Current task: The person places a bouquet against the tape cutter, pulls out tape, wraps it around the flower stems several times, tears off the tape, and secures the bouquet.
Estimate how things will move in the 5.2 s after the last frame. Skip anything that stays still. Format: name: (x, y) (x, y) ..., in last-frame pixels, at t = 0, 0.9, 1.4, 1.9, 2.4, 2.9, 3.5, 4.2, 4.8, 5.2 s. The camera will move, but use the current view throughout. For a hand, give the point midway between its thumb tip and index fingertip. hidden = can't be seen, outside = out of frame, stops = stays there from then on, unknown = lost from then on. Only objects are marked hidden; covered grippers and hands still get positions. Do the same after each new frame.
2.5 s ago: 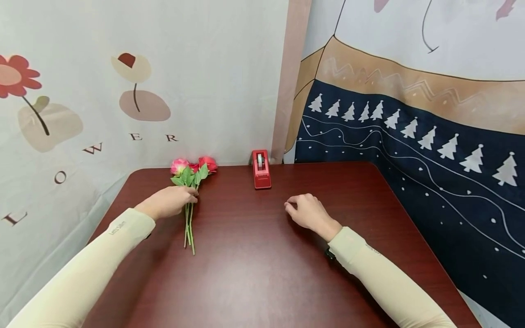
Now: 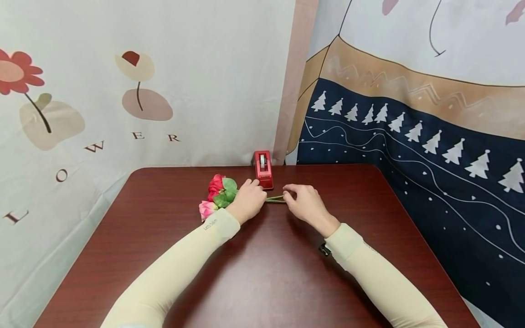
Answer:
bouquet of red and pink roses: (231, 196) (240, 203) (242, 202) (242, 202) (242, 202) (242, 202) (242, 202) (242, 202) (242, 202) (233, 195)
strip of clear tape: hidden hidden (263, 171) (263, 170) (263, 171) (264, 171) (264, 178) (266, 189) (266, 194) (267, 194)
left hand: (253, 200) (248, 187) (250, 179) (252, 183) (252, 184) (252, 183) (251, 184) (252, 184) (249, 183) (252, 200)
right hand: (277, 191) (273, 194) (261, 177) (261, 175) (257, 175) (259, 174) (261, 184) (262, 202) (260, 206) (261, 207)

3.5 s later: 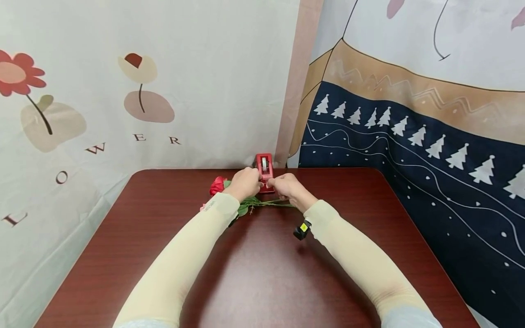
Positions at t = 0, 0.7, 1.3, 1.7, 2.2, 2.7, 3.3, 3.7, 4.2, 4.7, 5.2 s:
bouquet of red and pink roses: (244, 205) (244, 205) (244, 205) (234, 198) (234, 198) (234, 198) (236, 198) (237, 201) stops
strip of clear tape: (266, 181) (268, 192) (268, 197) stops
left hand: (253, 187) (253, 186) (251, 186) (254, 203) stops
right hand: (263, 187) (263, 206) (262, 209) (263, 210) (263, 211) (263, 213) (263, 213) (263, 212) stops

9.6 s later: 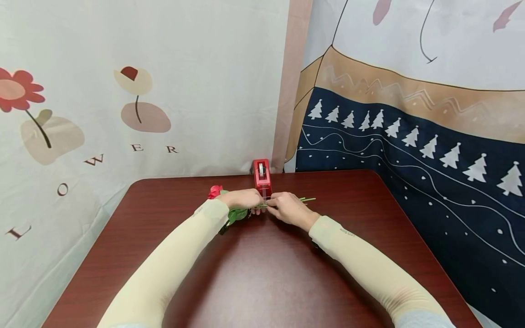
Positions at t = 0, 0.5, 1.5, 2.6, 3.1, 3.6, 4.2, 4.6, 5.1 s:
bouquet of red and pink roses: (236, 209) (234, 210) (228, 196) (227, 197) (225, 197) (225, 198) (226, 201) (225, 200) (225, 197)

